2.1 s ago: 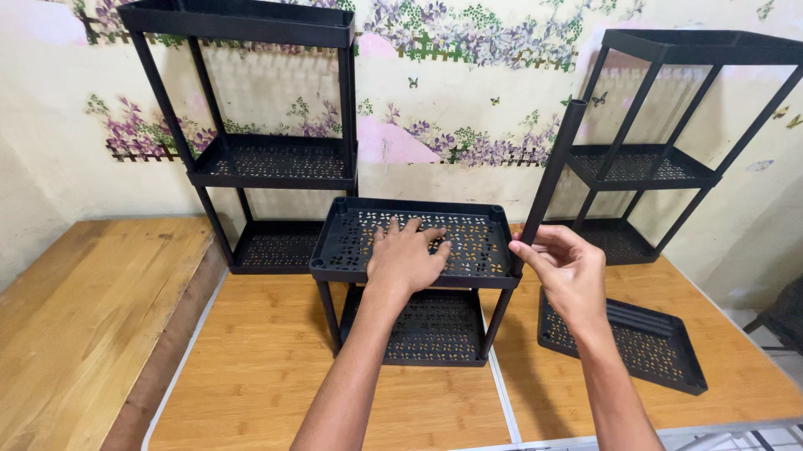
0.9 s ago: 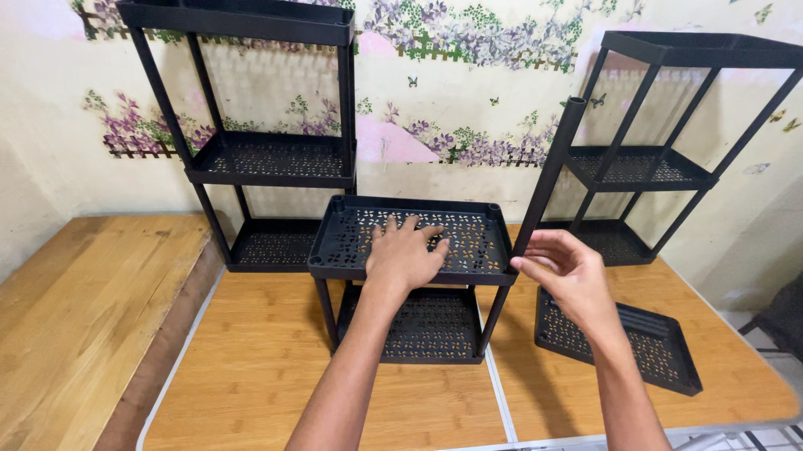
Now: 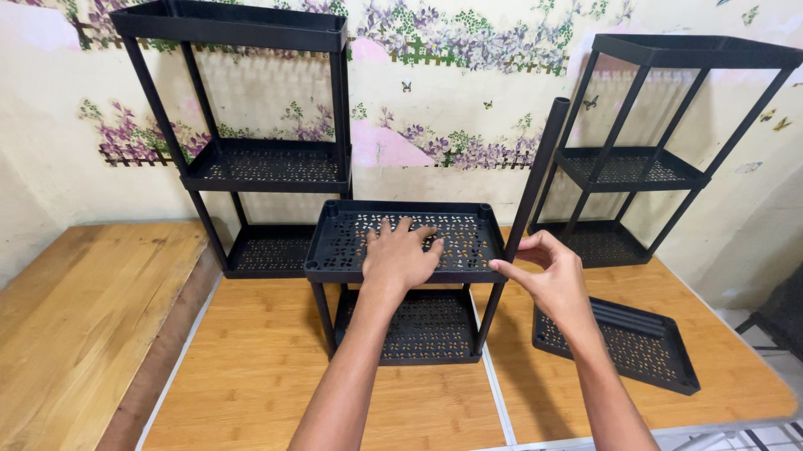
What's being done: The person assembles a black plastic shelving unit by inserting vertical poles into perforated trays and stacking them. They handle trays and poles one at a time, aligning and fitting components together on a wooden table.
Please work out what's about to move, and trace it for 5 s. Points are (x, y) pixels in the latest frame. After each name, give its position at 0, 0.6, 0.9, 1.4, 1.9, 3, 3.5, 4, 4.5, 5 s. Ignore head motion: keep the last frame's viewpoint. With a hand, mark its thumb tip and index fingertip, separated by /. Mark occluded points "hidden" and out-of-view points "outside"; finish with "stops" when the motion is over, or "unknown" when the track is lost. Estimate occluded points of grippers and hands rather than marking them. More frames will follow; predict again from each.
right hand: (498, 266)/(516, 255) (500, 263)/(507, 241) (505, 255)/(518, 246) (502, 255)/(520, 246) (511, 257)/(509, 231) (509, 254)/(512, 237) (505, 251)/(522, 232) (501, 253)/(522, 236) (508, 254)/(516, 238) (501, 258)/(518, 248)

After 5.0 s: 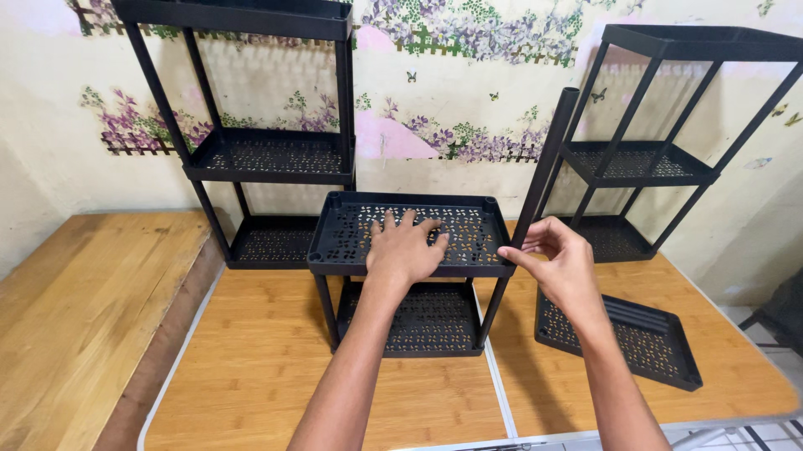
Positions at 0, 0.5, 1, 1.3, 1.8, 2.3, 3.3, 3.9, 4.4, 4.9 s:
black plastic pole: (542, 172) (542, 169) (544, 166) (551, 162) (608, 187) (669, 219) (614, 315) (606, 312) (611, 313) (616, 314)
left hand: (445, 236)/(435, 220) (446, 235)/(435, 220) (445, 233)/(435, 217) (446, 233)/(436, 216) (445, 229)/(439, 215) (600, 265)/(617, 233) (571, 305)/(572, 296) (563, 303)/(564, 291) (575, 307)/(566, 289) (577, 300)/(566, 279)
right hand: (506, 251)/(523, 241) (512, 251)/(514, 227) (511, 240)/(519, 219) (514, 236)/(520, 202) (561, 222)/(567, 201) (607, 248)/(636, 219) (654, 334)/(663, 324) (644, 333)/(671, 316) (654, 332)/(670, 317) (661, 329)/(679, 310)

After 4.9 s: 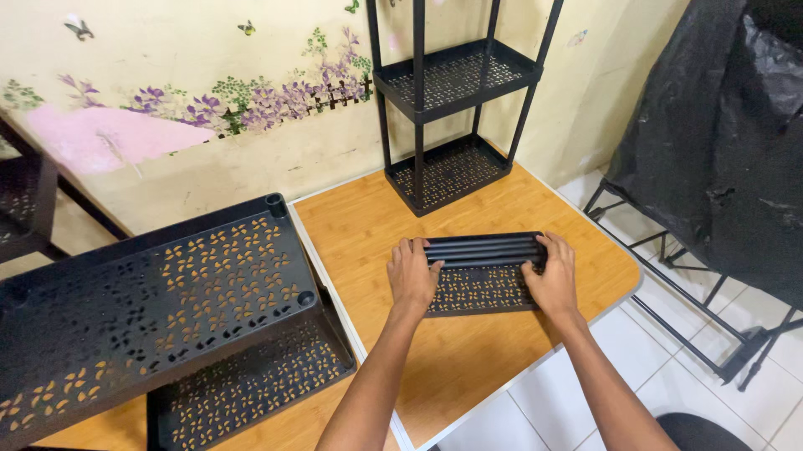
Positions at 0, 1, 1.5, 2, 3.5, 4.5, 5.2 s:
black plastic pole: (484, 262) (452, 316) stops
two-tier black plastic shelf unit: (182, 332) (182, 332) (189, 332) (230, 297) (252, 277) stops
left hand: (441, 263)/(424, 242) (49, 316)/(23, 285) (31, 342)/(10, 323) (47, 310)/(52, 297) (70, 371)/(137, 341) (93, 376)/(128, 371) (105, 372)/(114, 352)
right hand: (529, 262)/(541, 236) (129, 337)/(142, 275) (210, 383)/(140, 318) (270, 316)/(184, 294) (136, 370)/(142, 311) (123, 377)/(121, 313) (131, 377)/(131, 314)

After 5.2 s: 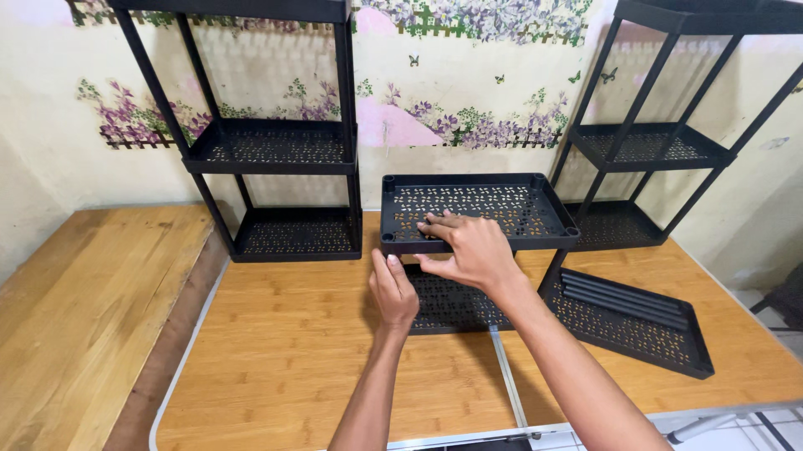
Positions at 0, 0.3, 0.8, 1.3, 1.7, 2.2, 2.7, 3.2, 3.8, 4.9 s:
two-tier black plastic shelf unit: (472, 242) (472, 243) (471, 241) (472, 243) (475, 245) (476, 245) (478, 245) (476, 253) (459, 231) (463, 222)
left hand: (393, 255)/(390, 248) (393, 255)/(395, 254) (390, 254)/(398, 259) (390, 252)/(398, 247) (394, 251)/(405, 256) (392, 260)/(398, 275) (357, 216)/(379, 214) (376, 193)/(391, 209) (403, 225)/(405, 227) (430, 241)/(441, 247)
right hand: (421, 258)/(425, 225) (420, 259)/(425, 225) (408, 257)/(413, 224) (412, 257)/(416, 235) (416, 255)/(418, 230) (415, 259)/(419, 234) (423, 262)/(431, 242) (457, 279)/(453, 257) (525, 212)/(507, 193) (449, 243)/(444, 229)

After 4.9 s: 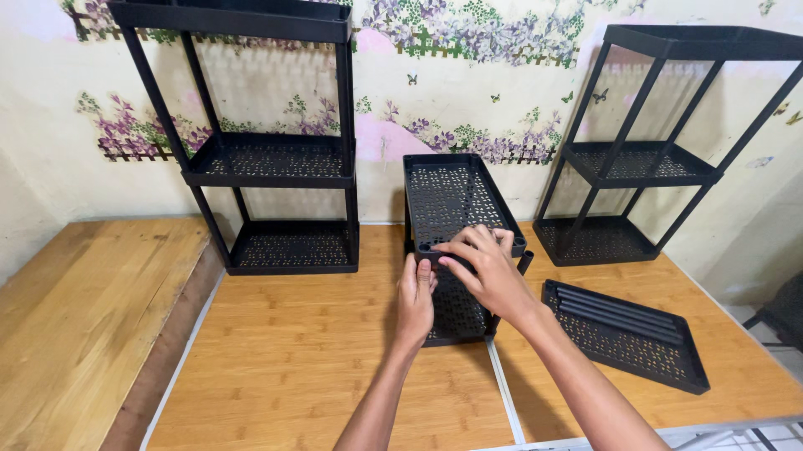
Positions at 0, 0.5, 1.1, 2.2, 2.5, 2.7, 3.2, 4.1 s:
two-tier black plastic shelf unit: (457, 241) (459, 237) (466, 239) (468, 241) stops
left hand: (425, 260)/(436, 265) (428, 253)/(435, 257) (439, 235)/(449, 237) (439, 227)/(444, 234) (441, 228)/(446, 231) (444, 225)/(449, 228) (451, 225)/(452, 230) (448, 224)/(456, 243)
right hand: (443, 262)/(438, 248) (443, 253)/(439, 243) (454, 241)/(448, 213) (453, 234)/(449, 207) (454, 233)/(450, 208) (456, 231)/(455, 206) stops

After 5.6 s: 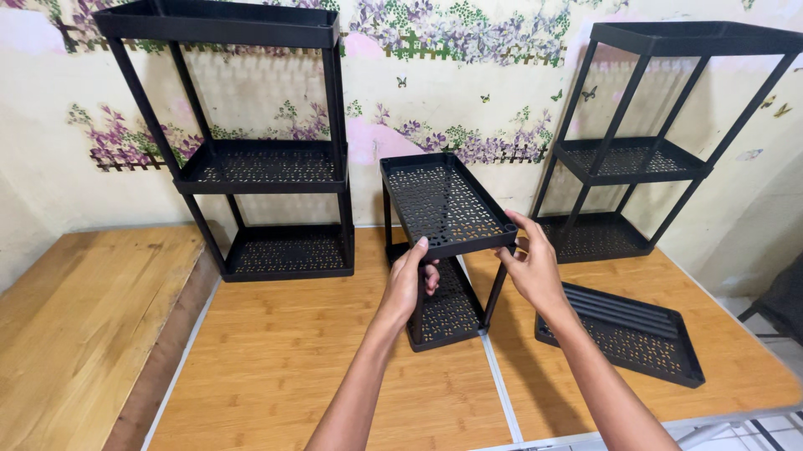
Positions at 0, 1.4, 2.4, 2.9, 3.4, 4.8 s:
two-tier black plastic shelf unit: (444, 244) (452, 248) (459, 228) (447, 233) (452, 247) (479, 243)
left hand: (421, 238)/(436, 261) (414, 214)/(404, 193) (384, 217)/(388, 200) (378, 245)/(370, 211) (382, 260)/(374, 243) (457, 230)/(459, 229)
right hand: (499, 247)/(506, 212) (453, 276)/(475, 257) (530, 243)/(524, 220) (522, 236)/(523, 215) (419, 271)/(419, 243) (468, 243)/(481, 227)

